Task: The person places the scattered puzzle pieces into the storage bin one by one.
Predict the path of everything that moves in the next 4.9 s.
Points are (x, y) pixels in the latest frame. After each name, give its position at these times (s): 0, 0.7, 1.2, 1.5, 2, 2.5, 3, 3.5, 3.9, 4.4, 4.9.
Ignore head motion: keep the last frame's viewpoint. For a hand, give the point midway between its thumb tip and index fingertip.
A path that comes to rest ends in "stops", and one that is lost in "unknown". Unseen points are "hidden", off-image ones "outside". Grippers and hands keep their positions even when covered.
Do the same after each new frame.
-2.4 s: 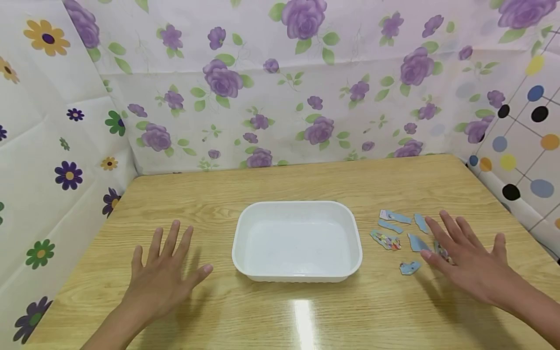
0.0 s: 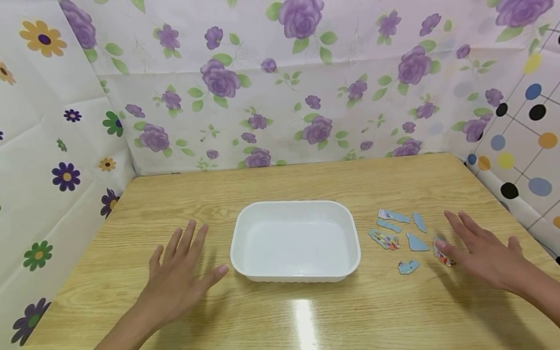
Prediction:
right hand: (435, 223) (435, 226) (436, 232) (436, 233) (432, 235) (437, 240) (435, 241) (434, 246) stops

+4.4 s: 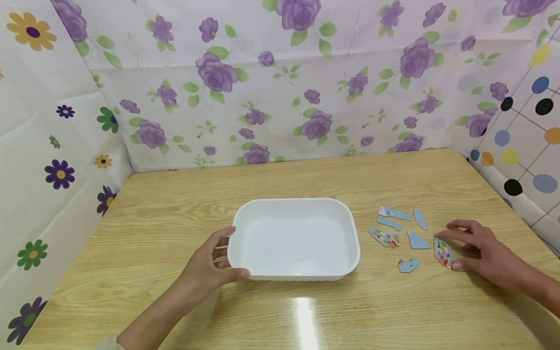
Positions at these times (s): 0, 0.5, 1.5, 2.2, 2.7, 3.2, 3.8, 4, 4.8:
multicolored patterned puzzle piece: (443, 253) (442, 253) (442, 228) (429, 208) (412, 200) (394, 192) (360, 186) (350, 185) (321, 190)
right hand: (435, 247) (434, 247) (437, 223) (424, 204) (408, 198) (389, 187) (356, 181) (347, 181) (320, 186)

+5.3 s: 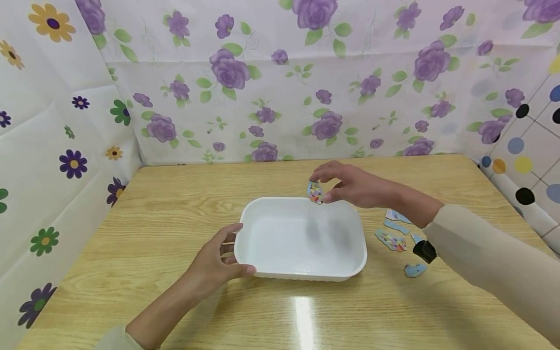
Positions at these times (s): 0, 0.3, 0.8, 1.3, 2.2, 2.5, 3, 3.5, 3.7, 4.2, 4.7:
multicolored patterned puzzle piece: (316, 193) (301, 196) (278, 207) (269, 224) (267, 242) stops
right hand: (312, 189) (300, 192) (276, 204) (265, 221) (262, 214) (266, 213) (279, 202) (301, 189) (310, 185) (345, 179) (377, 183)

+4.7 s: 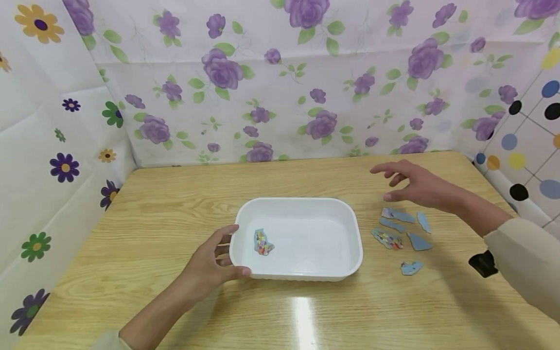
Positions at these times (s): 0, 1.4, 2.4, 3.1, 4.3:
short plain blue puzzle piece: (424, 223) (424, 223) (423, 224) (429, 213) (410, 201)
right hand: (371, 182) (412, 215) (414, 222) (421, 210) (404, 199)

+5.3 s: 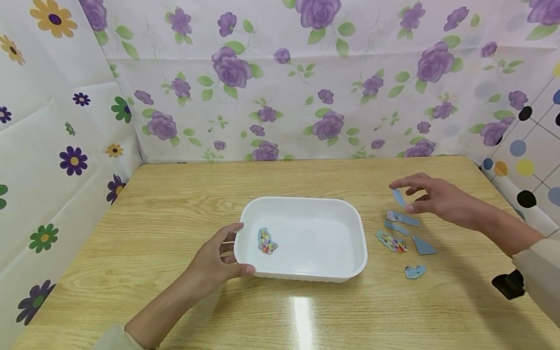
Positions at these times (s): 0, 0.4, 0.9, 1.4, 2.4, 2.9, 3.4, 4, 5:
short plain blue puzzle piece: (399, 197) (385, 194) (363, 194) (343, 196) (306, 212) (290, 222) (282, 236) stops
right hand: (389, 196) (377, 191) (356, 192) (336, 195) (301, 212) (286, 221) (278, 219) (284, 218) (326, 208)

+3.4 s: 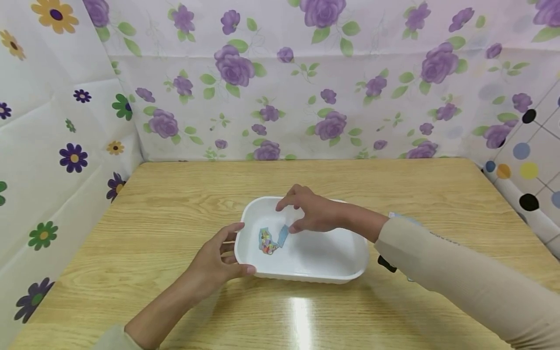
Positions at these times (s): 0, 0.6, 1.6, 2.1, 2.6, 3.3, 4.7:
right hand: (280, 219) (286, 219) (328, 209) (343, 204) (369, 202) (397, 208) (408, 222)

